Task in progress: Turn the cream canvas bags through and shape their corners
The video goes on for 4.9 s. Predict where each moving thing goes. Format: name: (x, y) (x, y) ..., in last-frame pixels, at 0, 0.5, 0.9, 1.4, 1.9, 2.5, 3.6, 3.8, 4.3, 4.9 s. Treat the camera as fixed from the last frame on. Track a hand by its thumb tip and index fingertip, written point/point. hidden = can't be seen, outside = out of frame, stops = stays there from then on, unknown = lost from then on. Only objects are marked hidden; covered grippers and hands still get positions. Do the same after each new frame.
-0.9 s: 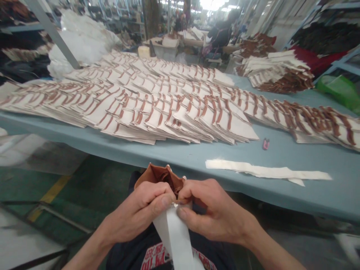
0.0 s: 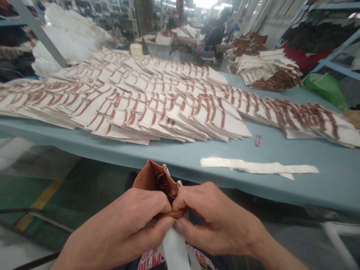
cream canvas bag with brown lining: (170, 221) (164, 234) (169, 239) (170, 233) (162, 219) (180, 224) (182, 222) (179, 222) (174, 229) (174, 228)
left hand: (168, 215)/(157, 231) (173, 234)/(150, 239) (164, 229)/(151, 232) (159, 230)/(142, 233) unknown
right hand: (180, 221)/(184, 227) (165, 228)/(185, 228) (166, 224)/(183, 222) (174, 203)/(179, 204) (191, 191)/(195, 197) (198, 183)/(208, 191) (187, 203)/(189, 197) (182, 196)/(186, 196) (179, 208)/(181, 207) (171, 207)/(182, 208)

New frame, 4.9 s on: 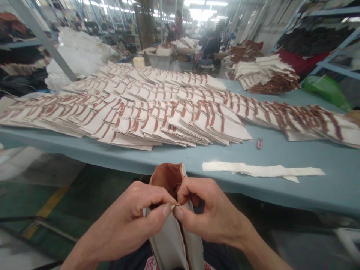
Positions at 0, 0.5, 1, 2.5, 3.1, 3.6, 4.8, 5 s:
cream canvas bag with brown lining: (175, 229) (176, 229) (176, 232) (171, 234) (177, 227) (184, 223) (192, 225) (194, 226)
left hand: (168, 204)/(172, 223) (170, 202)/(175, 218) (168, 210)/(168, 224) (173, 208)/(165, 220) (169, 197)/(166, 210) (173, 196)/(177, 205) (183, 202)/(189, 204) (183, 205)/(188, 206)
right hand: (173, 208)/(183, 210) (179, 205)/(185, 208) (182, 209)/(182, 212) (189, 197)/(186, 205) (186, 197)/(183, 199) (191, 198)/(192, 204) (196, 205)/(197, 210) (194, 208)/(195, 210)

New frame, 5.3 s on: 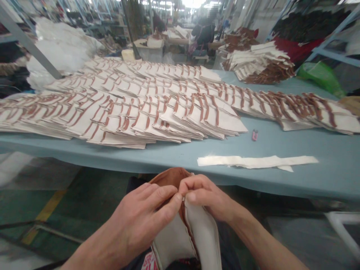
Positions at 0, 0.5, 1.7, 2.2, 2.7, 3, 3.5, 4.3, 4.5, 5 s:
cream canvas bag with brown lining: (184, 227) (177, 235) (174, 233) (159, 230) (155, 239) (164, 224) (161, 230) (152, 237) (165, 246) (173, 240)
left hand: (170, 209)/(183, 201) (160, 206)/(172, 205) (175, 195)/(168, 214) (161, 203)/(153, 208) (165, 214)/(159, 224) (160, 207)/(148, 227) (155, 211)/(149, 224) (116, 214)/(118, 224) (147, 222)/(157, 200) (165, 206)/(166, 208)
right hand: (183, 202)/(185, 204) (187, 212)/(188, 218) (187, 204)/(204, 210) (164, 210)/(188, 215) (176, 213)/(184, 234) (181, 202)/(180, 215) (170, 206)/(179, 220) (177, 215)/(186, 213) (169, 239)/(180, 236) (182, 198)/(190, 208)

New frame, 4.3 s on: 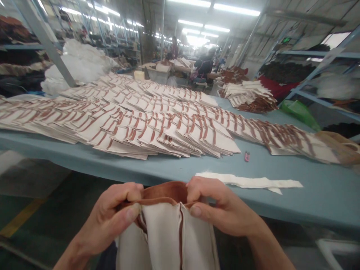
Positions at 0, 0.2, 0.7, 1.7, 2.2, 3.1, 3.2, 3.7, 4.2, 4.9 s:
cream canvas bag with brown lining: (166, 232) (180, 239) (180, 242) (185, 228) (185, 232) (191, 236) (191, 236) (186, 234) (184, 237) (181, 245)
left hand: (138, 209)/(132, 223) (161, 221)/(169, 202) (173, 210)/(174, 213) (178, 202)/(171, 213) (178, 202)/(170, 218) (182, 206)/(168, 224) (184, 210)/(172, 225) (173, 207)/(175, 222) (168, 211)/(169, 224) (163, 202)/(165, 214)
right hand: (190, 212)/(193, 217) (189, 224)/(191, 231) (189, 204)/(195, 214) (179, 204)/(192, 207) (179, 206)/(193, 211) (186, 209)/(195, 214) (187, 210)/(195, 215) (188, 206)/(191, 212) (182, 213)/(186, 213) (178, 207)/(182, 210)

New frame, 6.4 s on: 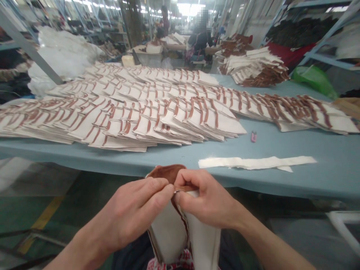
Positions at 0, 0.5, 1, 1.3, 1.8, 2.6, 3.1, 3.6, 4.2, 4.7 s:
cream canvas bag with brown lining: (183, 224) (184, 224) (183, 229) (184, 229) (188, 229) (167, 227) (171, 231) (166, 233) (174, 219) (172, 227)
left hand: (162, 200)/(176, 194) (170, 201)/(182, 191) (163, 202)/(175, 203) (173, 200)/(175, 216) (182, 199)/(177, 218) (167, 224)/(152, 220) (186, 206)/(160, 201) (179, 195)/(159, 211) (155, 193)/(133, 213) (158, 203)/(159, 207)
right hand: (179, 198)/(183, 200) (180, 192)/(183, 196) (183, 205)/(186, 209) (190, 204)/(191, 213) (202, 208)/(210, 212) (173, 229)/(194, 228) (185, 200)/(200, 214) (180, 201)/(193, 213) (199, 188)/(203, 191) (182, 203)/(191, 208)

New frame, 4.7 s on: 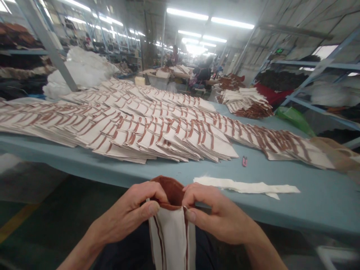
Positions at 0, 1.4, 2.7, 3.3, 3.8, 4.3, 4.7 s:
cream canvas bag with brown lining: (172, 231) (167, 230) hidden (177, 217) (193, 212) (198, 211) (194, 215)
left hand: (165, 205)/(160, 215) (165, 202)/(150, 218) unknown
right hand: (182, 210)/(189, 217) (172, 203)/(173, 200) (196, 202)/(195, 205) (204, 181)/(201, 185) (209, 180)/(209, 187) (210, 180)/(209, 187) (207, 179)/(207, 186)

